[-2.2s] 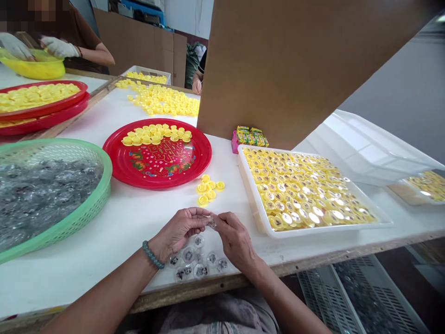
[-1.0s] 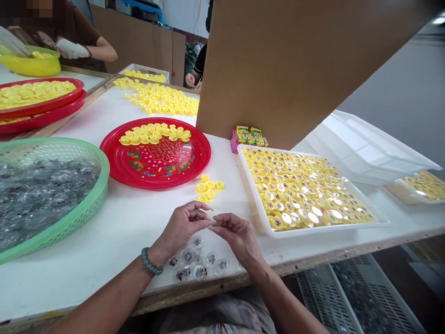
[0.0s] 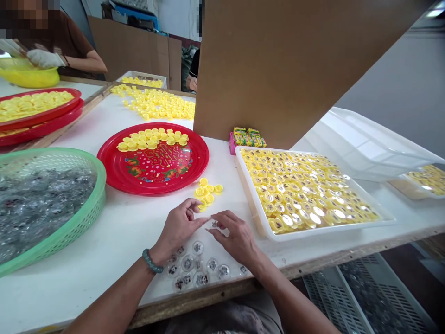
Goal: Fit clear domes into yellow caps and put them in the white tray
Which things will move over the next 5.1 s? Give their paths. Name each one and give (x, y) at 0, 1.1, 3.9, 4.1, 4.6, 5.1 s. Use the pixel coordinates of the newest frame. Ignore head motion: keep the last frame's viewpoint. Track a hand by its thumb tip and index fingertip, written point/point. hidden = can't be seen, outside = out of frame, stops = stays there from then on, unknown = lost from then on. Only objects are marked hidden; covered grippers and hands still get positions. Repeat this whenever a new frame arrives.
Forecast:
clear printed dome: (216, 225) (207, 211) hidden hidden hidden hidden
yellow cap: (200, 205) (207, 214) hidden hidden hidden hidden
clear printed dome: hidden hidden hidden (250, 256) (228, 235) (210, 218)
left hand: (207, 217)/(203, 204) (203, 216)/(208, 207) (217, 216)/(208, 215) (214, 221)/(208, 218) (208, 217)/(206, 216) (209, 214)/(209, 216)
right hand: (213, 230)/(209, 219) (212, 218)/(205, 210) (345, 186)/(337, 175) (268, 252)/(255, 245) (227, 246)/(224, 247) (212, 215)/(211, 221)

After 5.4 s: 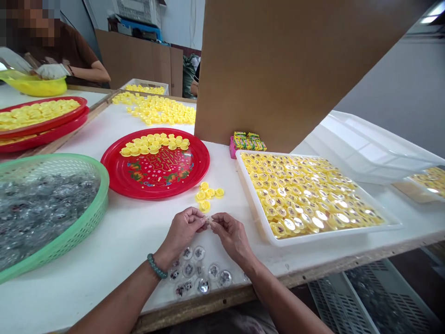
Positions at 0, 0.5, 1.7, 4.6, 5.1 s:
yellow cap: (204, 205) (204, 205) (204, 226) hidden hidden
left hand: (208, 219)/(204, 218) (208, 217)/(205, 216) (199, 223)/(202, 222) unknown
right hand: (211, 223)/(210, 221) (210, 225)/(209, 212) (211, 228)/(201, 219) (338, 192)/(340, 192) (337, 191)/(340, 191)

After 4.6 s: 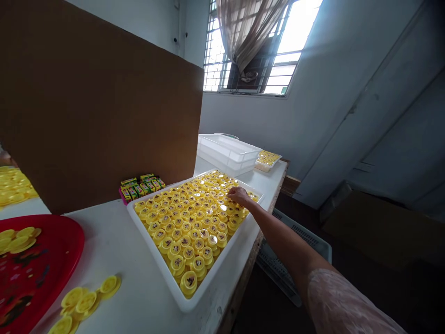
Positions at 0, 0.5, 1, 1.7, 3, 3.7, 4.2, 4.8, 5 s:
right hand: (227, 196)/(229, 196) (227, 196)/(229, 195) (221, 200)/(215, 195) outside outside outside outside outside outside

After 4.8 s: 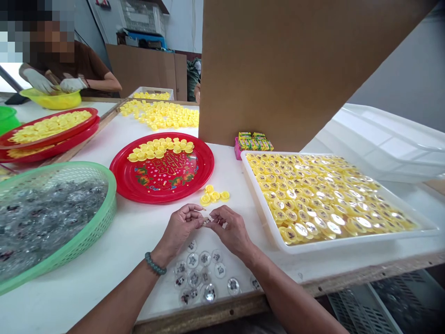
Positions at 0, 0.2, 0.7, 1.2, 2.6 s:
clear printed dome: (208, 220) (210, 217) (223, 213) (218, 213) (208, 221)
yellow cap: (205, 199) (205, 199) (205, 198) (206, 222) (209, 223)
left hand: (207, 218)/(202, 210) (208, 216)/(204, 211) (211, 202)/(208, 196) (204, 219)/(202, 210) (210, 221)/(209, 220)
right hand: (207, 224)/(210, 219) (207, 226)/(209, 217) (218, 215)/(217, 207) (217, 221)/(216, 204) (212, 228)/(204, 230)

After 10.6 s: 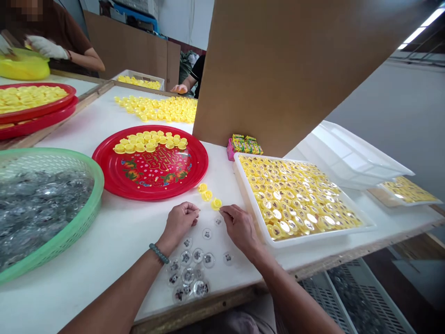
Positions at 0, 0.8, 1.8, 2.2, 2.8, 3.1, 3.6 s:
clear printed dome: (218, 221) (215, 218) (218, 201) (213, 206) (210, 221) stops
yellow cap: (216, 203) (216, 203) (217, 203) (213, 208) (210, 223) stops
small thin stick: (197, 211) hidden (207, 209) (204, 210) hidden hidden hidden
left hand: (202, 211)/(199, 211) (215, 218)/(213, 213) (209, 213)/(206, 209) (207, 212)/(205, 209) (205, 219)/(208, 218) stops
right hand: (225, 213)/(220, 213) (218, 219)/(218, 216) (216, 204)/(221, 204) (215, 213)/(213, 208) (213, 227)/(207, 220) (214, 226)/(208, 220) (211, 225)/(206, 221)

